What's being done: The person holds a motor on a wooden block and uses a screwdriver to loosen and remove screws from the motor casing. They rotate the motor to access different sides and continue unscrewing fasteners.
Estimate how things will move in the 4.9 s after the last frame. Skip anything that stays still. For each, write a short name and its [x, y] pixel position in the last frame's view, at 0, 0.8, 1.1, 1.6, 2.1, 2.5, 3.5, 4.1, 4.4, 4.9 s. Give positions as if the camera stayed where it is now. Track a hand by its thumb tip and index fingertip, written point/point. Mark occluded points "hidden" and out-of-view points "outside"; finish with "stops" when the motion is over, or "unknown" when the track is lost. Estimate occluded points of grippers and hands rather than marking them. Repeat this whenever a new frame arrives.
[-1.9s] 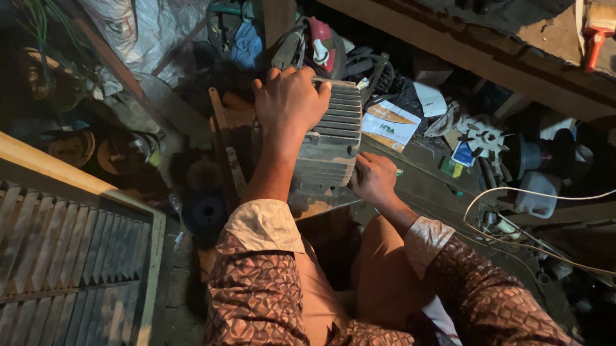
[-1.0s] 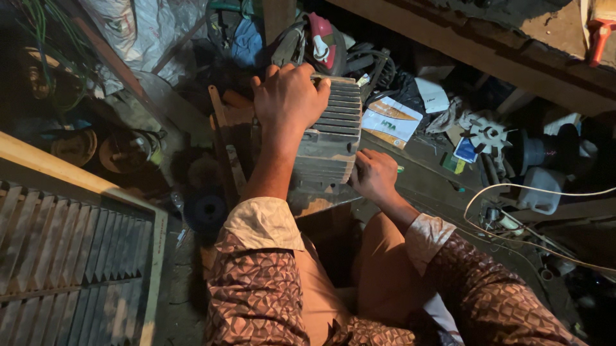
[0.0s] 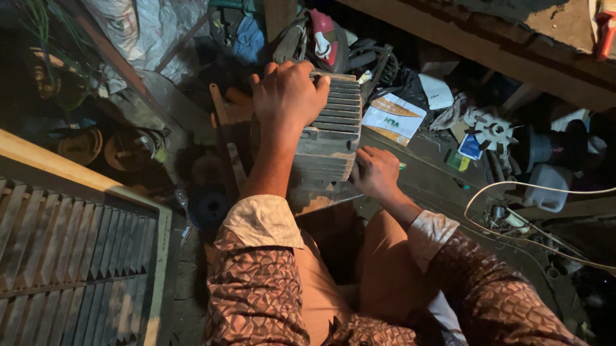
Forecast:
green-handled screwdriver: [400, 165] [399, 166] [400, 166] [399, 165] [399, 166] [406, 162] [394, 160] [352, 166] [360, 160] [406, 159]
left hand: [324, 79]/[309, 73] [321, 79]/[304, 77] [322, 79]/[305, 78] [324, 78]/[308, 73] [320, 80]/[304, 78] [320, 78]/[303, 76] [317, 83]/[297, 78] [314, 83]/[298, 76] [318, 81]/[304, 74] [316, 81]/[300, 80]
right hand: [351, 162]/[359, 162] [351, 162]/[357, 160] [350, 162]/[358, 162] [352, 163]/[360, 162] [351, 163]/[359, 163] [355, 163]/[364, 163] [346, 172]/[353, 162] [358, 174]/[355, 166] [360, 162]/[373, 162] [356, 167]/[357, 154]

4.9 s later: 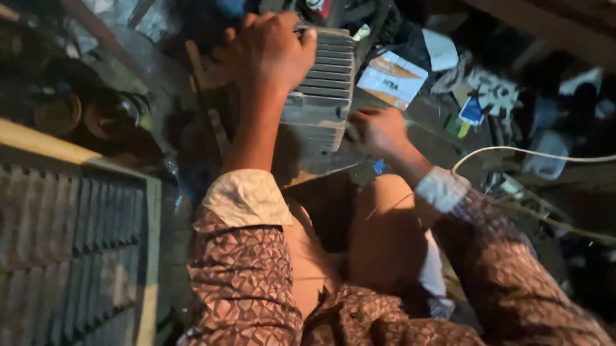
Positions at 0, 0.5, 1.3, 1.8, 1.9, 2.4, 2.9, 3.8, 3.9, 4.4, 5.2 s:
green-handled screwdriver: [406, 123] [353, 129] [353, 134] [351, 126] [351, 128] [362, 122] [404, 125] [406, 123] [414, 128] [408, 129] [402, 127]
left hand: [307, 33]/[289, 31] [304, 37]/[288, 32] [307, 30]/[289, 18] [311, 27]/[293, 21] [309, 29]/[293, 21] [315, 28]/[296, 24] stops
right hand: [352, 133]/[354, 118] [354, 136]/[357, 128] [354, 135]/[362, 141] [354, 132]/[350, 124] [352, 131]/[354, 128] [361, 127]/[370, 124] [353, 129]/[359, 127] [350, 131]/[352, 118] [354, 128]/[364, 128] [350, 127]/[356, 124] [350, 126]/[355, 125]

